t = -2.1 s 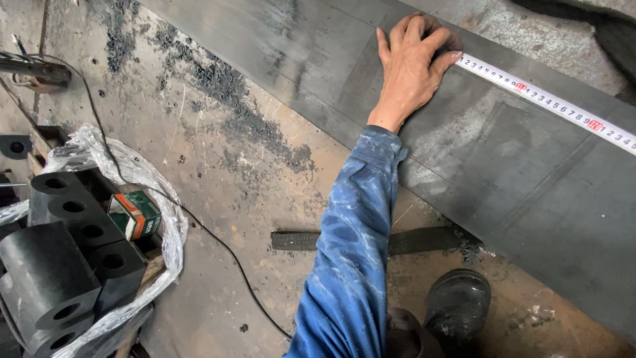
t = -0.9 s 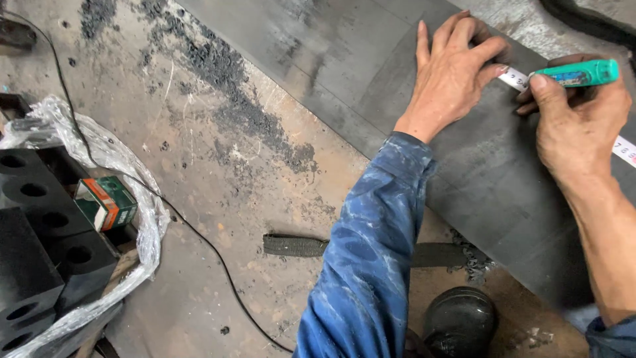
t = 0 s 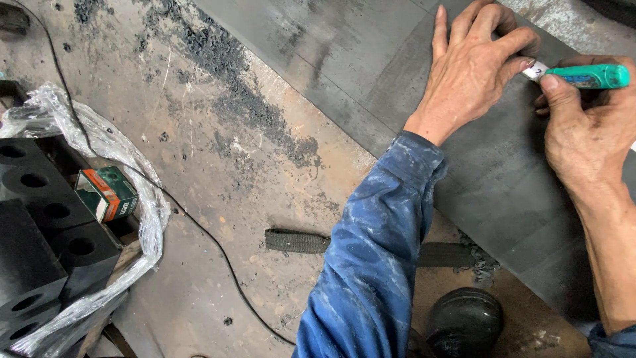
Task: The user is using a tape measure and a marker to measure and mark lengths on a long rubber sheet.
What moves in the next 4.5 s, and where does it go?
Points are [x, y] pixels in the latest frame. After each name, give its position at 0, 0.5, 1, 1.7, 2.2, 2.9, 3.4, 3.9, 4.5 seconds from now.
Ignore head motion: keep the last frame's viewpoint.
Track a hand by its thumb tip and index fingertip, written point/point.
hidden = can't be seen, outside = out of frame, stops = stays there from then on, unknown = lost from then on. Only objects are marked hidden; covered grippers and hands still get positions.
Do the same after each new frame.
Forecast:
white measuring tape strip: [537, 70] [539, 73] [537, 75] [537, 79] outside outside outside outside outside
green marker pen: [586, 77] [591, 81] [582, 84] [597, 83] outside outside outside outside outside
left hand: [525, 62]/[532, 47] [527, 65]/[535, 46] [530, 67]/[537, 46] [525, 71]/[534, 53] [575, 72]/[599, 46] [594, 130]/[613, 92] outside outside outside
right hand: [549, 87]/[570, 80] [553, 89]/[579, 79] [550, 101]/[567, 90] [560, 89]/[572, 91] unknown

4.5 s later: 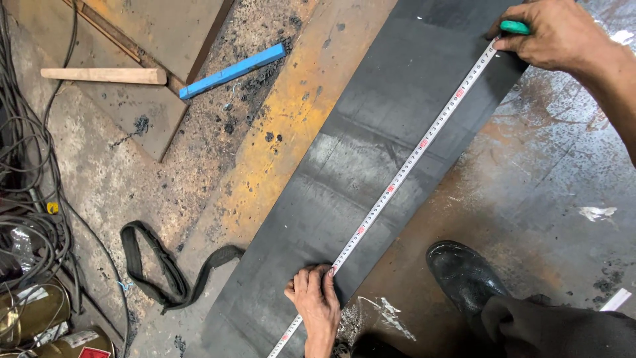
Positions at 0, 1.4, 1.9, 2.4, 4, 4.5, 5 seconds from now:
white measuring tape strip: [362, 230] [364, 235] [362, 227] [354, 249] [334, 268] [334, 275] [331, 277]
green marker pen: [514, 28] [528, 38] hidden hidden hidden hidden [391, 262]
left hand: [330, 272]/[327, 268] [332, 274]/[329, 270] [327, 268]/[324, 263] [321, 272]/[318, 268] [323, 279]/[313, 271] [327, 282]/[318, 277] [327, 283]/[318, 277]
right hand: [495, 48]/[498, 34] [511, 59]/[513, 50] unknown

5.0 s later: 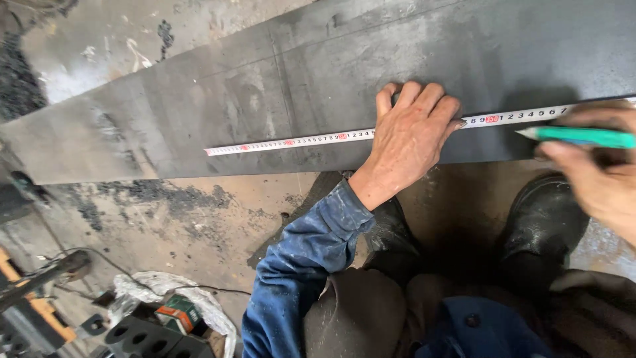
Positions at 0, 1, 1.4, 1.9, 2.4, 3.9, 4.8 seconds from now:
white measuring tape strip: [477, 120] [470, 131] [472, 130] stops
green marker pen: [581, 136] [545, 149] [543, 150] [545, 151] [539, 154] [539, 155] [586, 158]
right hand: [543, 145]/[564, 126] [518, 152]/[542, 147] [517, 150]/[540, 147] [518, 151]/[543, 148] [513, 149]/[536, 148] [511, 150]/[534, 150] [544, 151]/[565, 150]

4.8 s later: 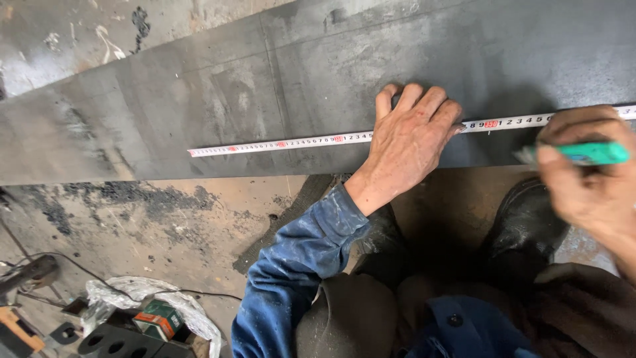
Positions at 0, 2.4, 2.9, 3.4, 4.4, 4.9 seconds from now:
white measuring tape strip: [475, 126] [341, 139] [338, 145] [306, 146] [293, 152] [293, 152]
green marker pen: [581, 153] hidden hidden [359, 130] [326, 150] [332, 149]
left hand: [456, 129]/[455, 115] [291, 140]/[285, 134] [292, 140]/[286, 134] [289, 145]/[281, 132] [283, 147]/[281, 139] [284, 147]/[281, 140]

